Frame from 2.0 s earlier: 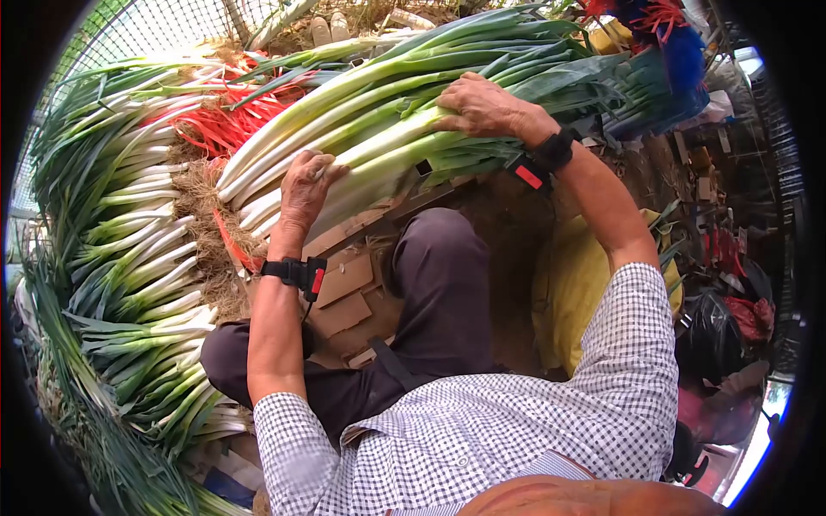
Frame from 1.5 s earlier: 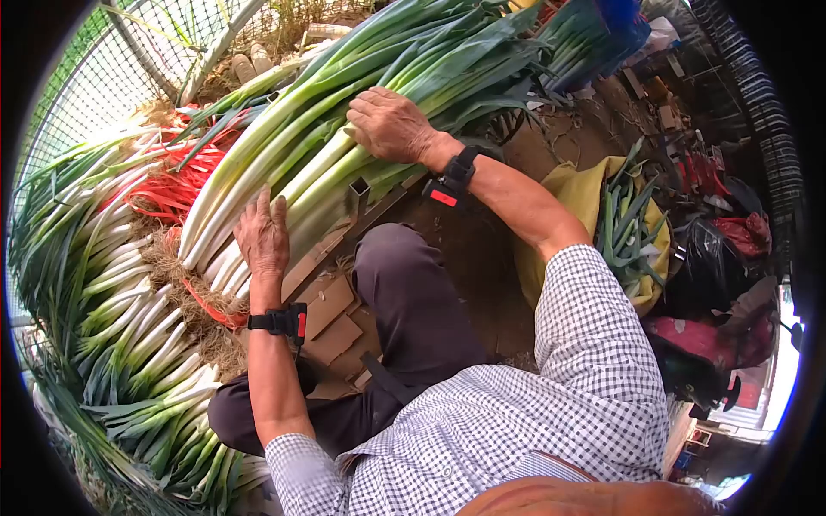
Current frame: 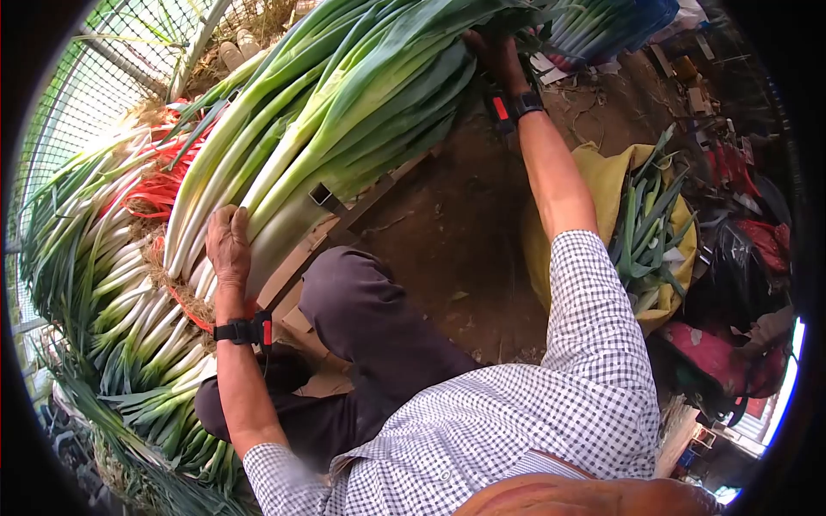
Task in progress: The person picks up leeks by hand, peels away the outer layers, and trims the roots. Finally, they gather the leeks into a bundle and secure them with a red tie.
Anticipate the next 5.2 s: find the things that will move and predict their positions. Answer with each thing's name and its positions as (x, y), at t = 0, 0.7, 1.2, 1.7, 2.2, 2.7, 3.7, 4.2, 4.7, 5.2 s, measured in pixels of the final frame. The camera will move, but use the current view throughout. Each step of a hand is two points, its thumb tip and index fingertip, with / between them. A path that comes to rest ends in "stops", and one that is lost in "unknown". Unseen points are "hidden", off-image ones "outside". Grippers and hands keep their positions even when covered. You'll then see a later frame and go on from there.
slender leek with dark leaves: hidden hidden hidden hidden hidden (216, 453) (222, 487) (237, 450) (221, 456) (260, 478)
left hand: (241, 209)/(237, 212) (245, 216)/(235, 215) (231, 235)/(224, 235) (182, 485)/(180, 482) (238, 406)/(245, 403) (233, 428)/(235, 424) (234, 469)/(236, 466) (263, 438)/(267, 438) (241, 443)/(245, 439) (240, 408)/(248, 411)
right hand: (463, 32)/(470, 24) (264, 138)/(270, 126) (269, 144)/(280, 138) (270, 99)/(287, 92) (148, 314)/(145, 309) (191, 347)/(188, 345) (213, 334)/(214, 327) (211, 338)/(213, 331) (212, 333)/(212, 328) (221, 327)/(222, 321)

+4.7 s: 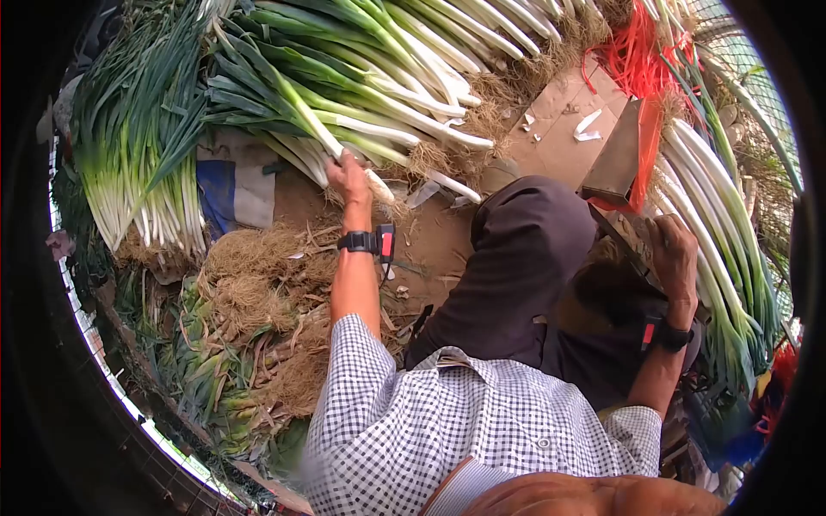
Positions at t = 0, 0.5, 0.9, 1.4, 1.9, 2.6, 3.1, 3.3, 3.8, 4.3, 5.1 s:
long thick leek with roots: hidden hidden hidden (335, 112) (312, 170) (375, 92) outside (502, 36) (459, 68) (471, 66) (437, 129)
long leek with roots: hidden hidden hidden hidden hidden hidden hidden (322, 136) (314, 129) (299, 132) (386, 214)
slender leek with dark leaves: (307, 116) (301, 183) stops
left hand: (353, 150)/(355, 152) (397, 134)/(391, 144) (389, 162)/(369, 152) (391, 124)/(388, 128) (324, 184)/(343, 180) (412, 76)/(434, 77) (490, 109)/(484, 83) (416, 167)/(404, 150) (378, 150)/(371, 152) (344, 144)/(347, 148) (532, 206)/(537, 211)
right hand: (653, 225)/(656, 226) (649, 228)/(652, 229) (648, 233)/(651, 232) (649, 230)/(654, 234) (648, 235)/(651, 236) (556, 182)/(559, 130) (695, 101)/(685, 78) (650, 148)/(641, 140) (591, 156)/(584, 144) (613, 159)/(597, 132) (557, 224)/(551, 191)

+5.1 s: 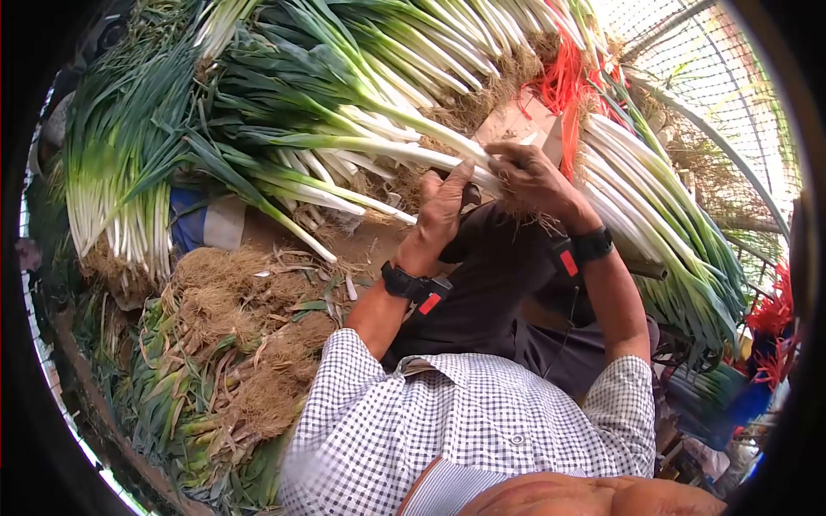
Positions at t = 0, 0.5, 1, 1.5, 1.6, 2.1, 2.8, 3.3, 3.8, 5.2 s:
long thick leek with roots: (400, 116) (405, 110) (451, 16) hidden (680, 13) (626, 164) (748, 182) (785, 222) (791, 269) hidden
long leek with roots: (368, 146) (369, 154) (393, 48) hidden outside (495, 81) (733, 133) (780, 183) (790, 238) hidden
left hand: (471, 164)/(477, 171) (463, 200)/(447, 136) outside unknown
right hand: (493, 177)/(486, 158) (512, 180)/(504, 140) unknown

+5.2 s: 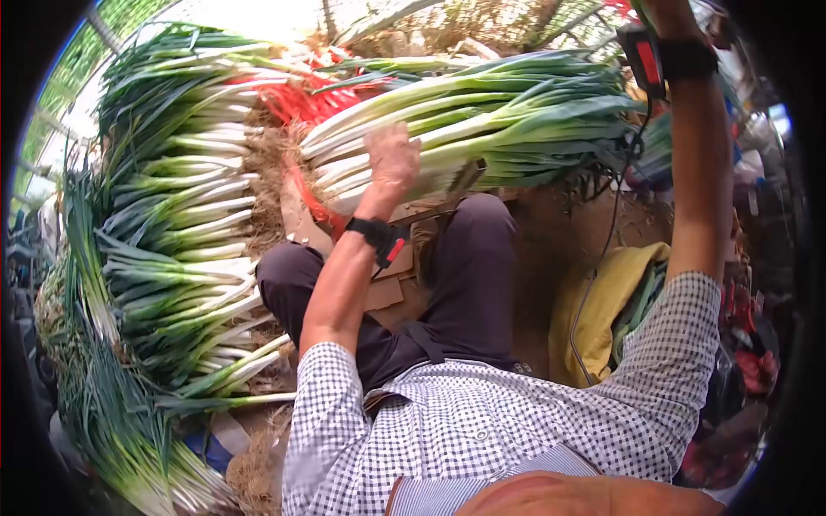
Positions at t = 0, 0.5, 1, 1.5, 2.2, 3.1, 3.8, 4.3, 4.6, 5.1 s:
long thick leek with roots: hidden (448, 99) (454, 101) (468, 115) (469, 133) stops
long leek with roots: hidden (433, 88) (438, 85) (457, 92) stops
left hand: (420, 143)/(404, 128) (417, 150)/(404, 145) (404, 107)/(394, 90) (402, 105)/(386, 96) (431, 92)/(409, 85) (446, 129)/(419, 87) (440, 98)/(414, 89) (439, 100)/(416, 87) (450, 92)/(418, 81) (444, 91)/(418, 86)
right hand: outside (463, 100)/(448, 93) (424, 117)/(423, 113) (501, 84)/(503, 74) (598, 134)/(588, 146) (583, 95)/(591, 100) (474, 72)/(480, 56) (470, 78)/(476, 64) (470, 79)/(475, 62) (475, 67)/(485, 65)

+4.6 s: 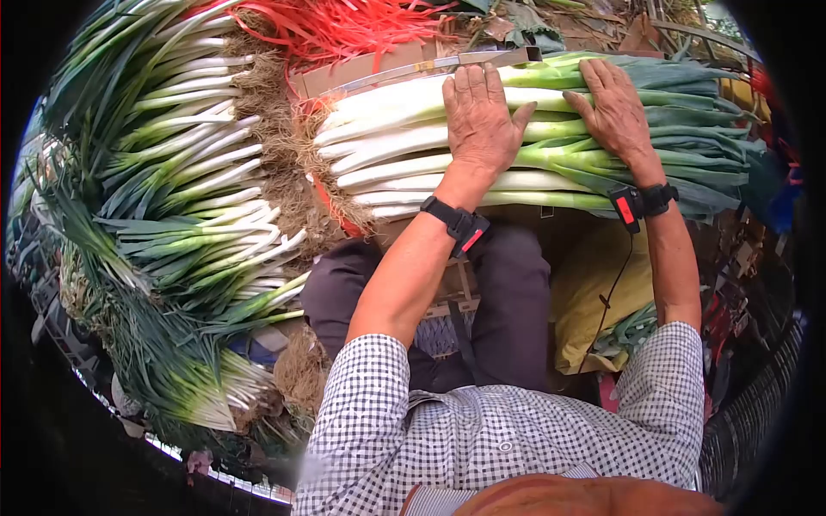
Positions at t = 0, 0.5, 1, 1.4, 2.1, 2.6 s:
left hand: (534, 105)/(489, 65) (524, 88)/(487, 63) (522, 88)/(485, 64) (526, 88)/(488, 63) (581, 101)/(552, 53) (662, 193)/(689, 139)
right hand: (570, 91)/(587, 58) (586, 77)/(599, 63) (634, 69)/(635, 73) (691, 212)/(679, 227) (699, 192)/(694, 189) (719, 222)/(709, 222)

